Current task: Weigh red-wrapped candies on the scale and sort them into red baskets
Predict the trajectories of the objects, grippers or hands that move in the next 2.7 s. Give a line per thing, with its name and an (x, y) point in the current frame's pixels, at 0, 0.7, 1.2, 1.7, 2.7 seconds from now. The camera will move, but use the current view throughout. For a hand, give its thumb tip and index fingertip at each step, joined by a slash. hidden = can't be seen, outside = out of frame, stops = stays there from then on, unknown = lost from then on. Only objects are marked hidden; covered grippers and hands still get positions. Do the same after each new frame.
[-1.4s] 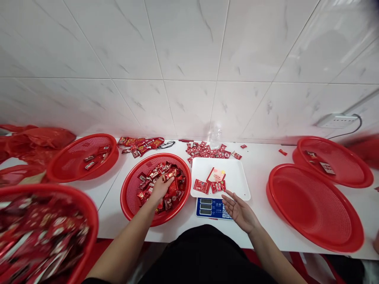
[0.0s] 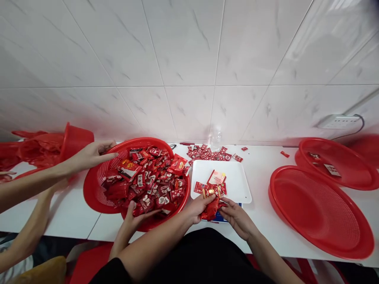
handful of red and gold candies: (210, 202) (211, 204) (205, 201) (205, 202) (166, 179)
small red candy with white label: hidden hidden (226, 196) (230, 182) (230, 182)
left hand: (214, 195)/(218, 198) (215, 196)/(217, 199) (208, 194)/(209, 196) (208, 195)/(210, 197) (170, 180)/(169, 175)
right hand: (223, 206)/(222, 198) (222, 206)/(222, 200) (231, 199)/(232, 193) (226, 199)/(224, 194) (222, 186)/(223, 179)

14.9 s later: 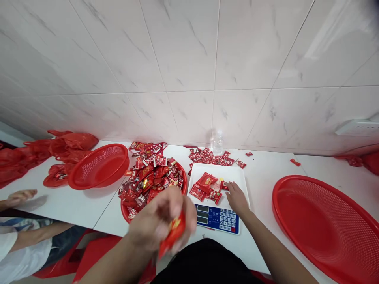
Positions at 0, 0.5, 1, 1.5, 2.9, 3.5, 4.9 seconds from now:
small red candy with white label: (226, 186) (209, 207) (187, 207) (177, 207) (177, 201) (169, 205) (224, 179)
small orange-red candy: hidden (216, 225) (190, 215) (180, 214) (178, 208) (169, 212) (209, 186)
bunch of red candy packets: (205, 193) (205, 193) (205, 193) (210, 197) (295, 205) (295, 221) (295, 221)
large red snack packet: (207, 181) (207, 181) (207, 181) (207, 181) (207, 181) (208, 180) (315, 237)
right hand: (228, 192)/(225, 184) (219, 208)/(214, 204) (207, 202)/(208, 186) (206, 201)/(207, 195) (291, 204)/(302, 204) (210, 178)/(217, 171) (251, 200)/(259, 193)

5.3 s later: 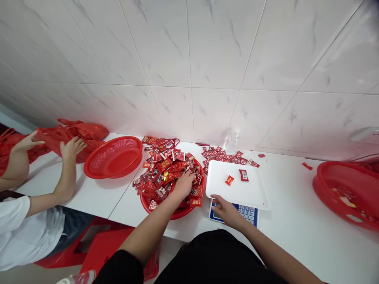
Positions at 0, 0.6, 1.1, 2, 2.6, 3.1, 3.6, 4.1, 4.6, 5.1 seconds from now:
long red candy with gold ends: hidden hidden hidden hidden (226, 185) (226, 185) (226, 185) (225, 182) (244, 187) (316, 201)
square red candy packet: hidden hidden (187, 194) (205, 194) (221, 170) stops
small red and gold candy: (196, 201) (195, 203) (190, 208) (208, 201) (228, 176) stops
red and white patterned candy: hidden hidden hidden hidden hidden hidden (195, 176) (241, 185) stops
left hand: (191, 181)/(196, 178) (187, 202)/(185, 190) (182, 197)/(184, 188) (203, 199)/(208, 189) (216, 185)/(216, 179) (190, 194)/(196, 187) (191, 181)/(193, 172) (225, 183)/(229, 180) (246, 188)/(251, 186) (332, 207)/(319, 186)
right hand: (214, 207)/(211, 196) (196, 197)/(201, 184) (192, 201)/(198, 194) (209, 195)/(208, 194) (245, 195)/(244, 193) (241, 204)/(239, 202) (255, 210)/(251, 208) (270, 215)/(263, 213) (280, 203)/(264, 196) (349, 219)/(324, 209)

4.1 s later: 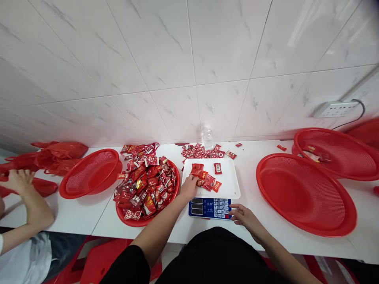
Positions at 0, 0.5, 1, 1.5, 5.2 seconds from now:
long red candy with gold ends: (198, 182) (206, 188) (239, 201) (245, 204) (195, 186)
left hand: (196, 184)/(201, 180) (204, 189)/(209, 187) (231, 212)/(226, 192) (233, 213)/(237, 194) (99, 150)/(102, 150)
right hand: (232, 210)/(230, 207) (231, 200)/(223, 194) (251, 218)/(239, 209) (255, 218)/(244, 200) (193, 193)/(197, 179)

